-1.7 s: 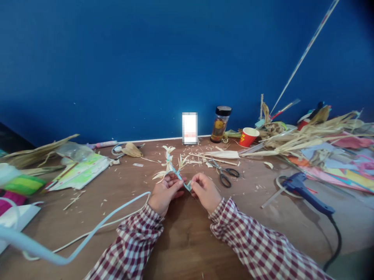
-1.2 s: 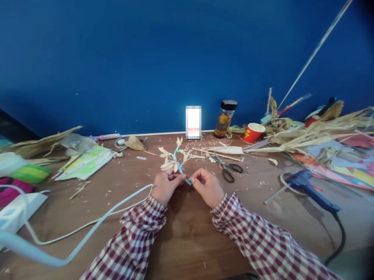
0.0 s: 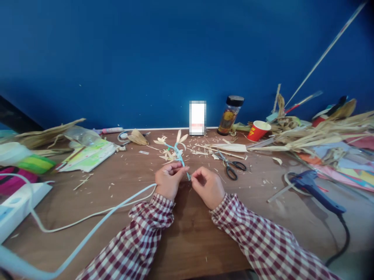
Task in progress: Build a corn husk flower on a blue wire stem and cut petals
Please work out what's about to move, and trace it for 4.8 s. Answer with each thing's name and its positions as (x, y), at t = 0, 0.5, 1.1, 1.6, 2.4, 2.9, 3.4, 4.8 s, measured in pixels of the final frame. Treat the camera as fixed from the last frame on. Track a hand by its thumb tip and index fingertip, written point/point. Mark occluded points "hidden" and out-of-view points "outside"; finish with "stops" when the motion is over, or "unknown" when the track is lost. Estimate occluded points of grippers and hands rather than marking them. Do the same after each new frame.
corn husk flower on blue wire stem: (179, 158) (180, 157) (182, 156) (192, 155) (188, 153) (188, 153) (193, 151) (190, 152)
left hand: (188, 167)/(182, 165) (191, 170)/(184, 166) (191, 169)/(184, 165) (198, 174)/(197, 168) (195, 173)/(194, 174) (193, 173)/(192, 173) (194, 172)/(195, 170) (195, 171)/(192, 170)
right hand: (193, 177)/(193, 180) (193, 176)/(194, 179) (190, 179)/(194, 177) (195, 171)/(200, 170) (197, 172)/(199, 171) (194, 172)/(199, 168) (197, 171)/(202, 166) (196, 167)/(193, 167)

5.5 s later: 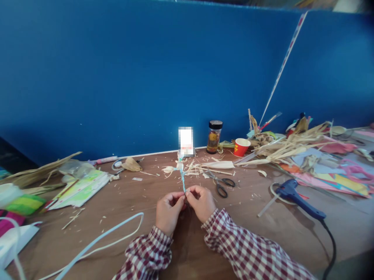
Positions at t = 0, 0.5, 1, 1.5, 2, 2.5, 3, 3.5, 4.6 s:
corn husk flower on blue wire stem: (182, 174) (186, 174) (186, 172) (174, 179) (173, 180) (171, 183) (169, 182) (171, 182) (177, 186)
black-handled scissors: (218, 182) (218, 182) (218, 182) (218, 182) (218, 182) (218, 182) (218, 182) (219, 185) (226, 192)
left hand: (186, 195)/(185, 194) (180, 190)/(180, 189) (185, 194)/(185, 192) (178, 193)/(181, 187) (181, 192)/(181, 190) (179, 190)/(177, 193) (177, 188)/(176, 188) (177, 189)/(178, 185) (183, 194)/(181, 189)
right hand: (187, 192)/(185, 196) (185, 190)/(187, 191) (185, 189)/(186, 193) (178, 201)/(181, 205) (180, 201)/(182, 206) (180, 204)/(181, 208) (199, 190)/(198, 192) (221, 196)/(220, 195) (224, 198)/(221, 184)

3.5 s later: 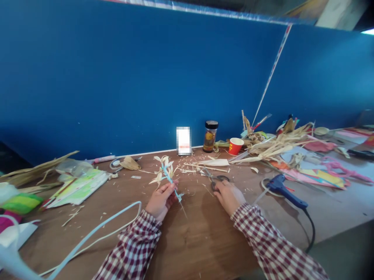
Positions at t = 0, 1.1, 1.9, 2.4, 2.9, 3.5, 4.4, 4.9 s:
corn husk flower on blue wire stem: (169, 179) (175, 182) (175, 183) (176, 185) (176, 184) (171, 180) (171, 181) (174, 182)
black-handled scissors: (214, 180) (221, 186) (201, 204) (202, 205) (203, 207) (215, 197) stops
left hand: (175, 185)/(176, 182) (181, 189)/(179, 185) (181, 190)/(179, 187) (182, 190)/(178, 191) (181, 189)/(178, 189) (176, 186)/(176, 181) (176, 191)/(177, 187) (179, 192)/(179, 186)
right hand: (216, 191)/(215, 190) (219, 192)/(216, 179) (209, 208)/(200, 201) (211, 205)/(202, 201) (213, 209)/(203, 204) (224, 205)/(215, 188) (181, 211)/(180, 202) (184, 205)/(184, 207)

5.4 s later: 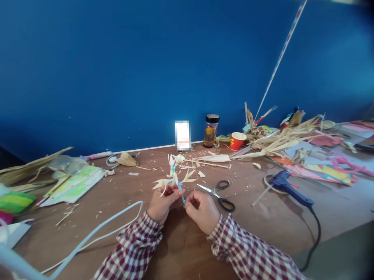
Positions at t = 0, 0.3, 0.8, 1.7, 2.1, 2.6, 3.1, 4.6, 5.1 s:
corn husk flower on blue wire stem: (176, 180) (175, 178) (173, 179) (173, 177) (173, 177) (172, 176) (179, 177) (166, 171) (170, 177)
left hand: (184, 191)/(179, 189) (182, 189)/(177, 187) (181, 186)/(177, 184) (183, 187)/(179, 184) (183, 187)/(179, 183) (180, 185)/(177, 181) (179, 186)/(177, 187) (175, 180)/(173, 179) (176, 186)/(174, 180)
right hand: (187, 203)/(187, 206) (189, 200)/(186, 202) (185, 203)/(185, 201) (188, 198)/(185, 201) (188, 197)/(185, 200) (186, 198)/(185, 200) (189, 195)/(190, 195) (194, 200)/(196, 190) (293, 191)/(291, 184)

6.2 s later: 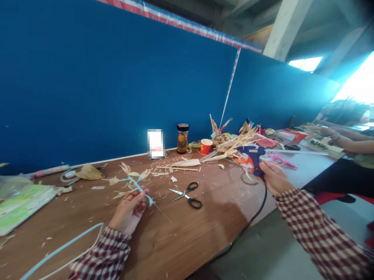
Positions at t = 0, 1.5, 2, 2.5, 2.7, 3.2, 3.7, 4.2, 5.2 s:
corn husk flower on blue wire stem: (138, 187) (150, 191) stops
blue hot glue gun: (254, 155) (181, 201) (180, 206) stops
left hand: (144, 194)/(143, 189) (157, 196)/(153, 199) stops
right hand: (257, 162)/(254, 160) (184, 204)/(180, 216) (184, 209)/(186, 223) (184, 208)/(184, 221) (186, 209)/(189, 225) (185, 208)/(186, 223) (184, 207)/(186, 221) (184, 210)/(188, 225) (184, 210)/(188, 225)

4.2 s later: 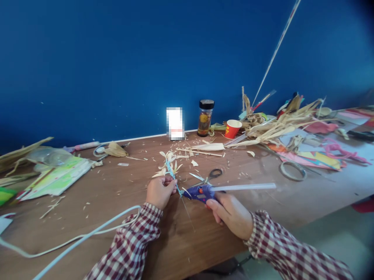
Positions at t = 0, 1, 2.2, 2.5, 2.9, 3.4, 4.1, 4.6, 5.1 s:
corn husk flower on blue wire stem: (172, 173) (172, 174) (172, 174) (168, 171) (158, 169) (163, 169) (170, 170) (170, 170) (161, 169)
blue hot glue gun: (203, 194) (204, 194) (217, 192) (230, 173) (234, 175) stops
left hand: (178, 181)/(175, 181) (178, 181)/(176, 181) (178, 181)/(176, 182) (176, 177)/(173, 179) (162, 172)/(162, 170) (171, 177)/(171, 176) (177, 181)/(176, 183) (179, 179)/(175, 181) (170, 174)/(167, 176)
right hand: (208, 200)/(212, 215) (209, 200)/(212, 215) (225, 199)/(221, 204) (240, 184)/(235, 170) (248, 184)/(244, 171) (182, 183)/(178, 187) (177, 194)/(180, 191) (181, 193)/(184, 185) (181, 187)/(182, 187)

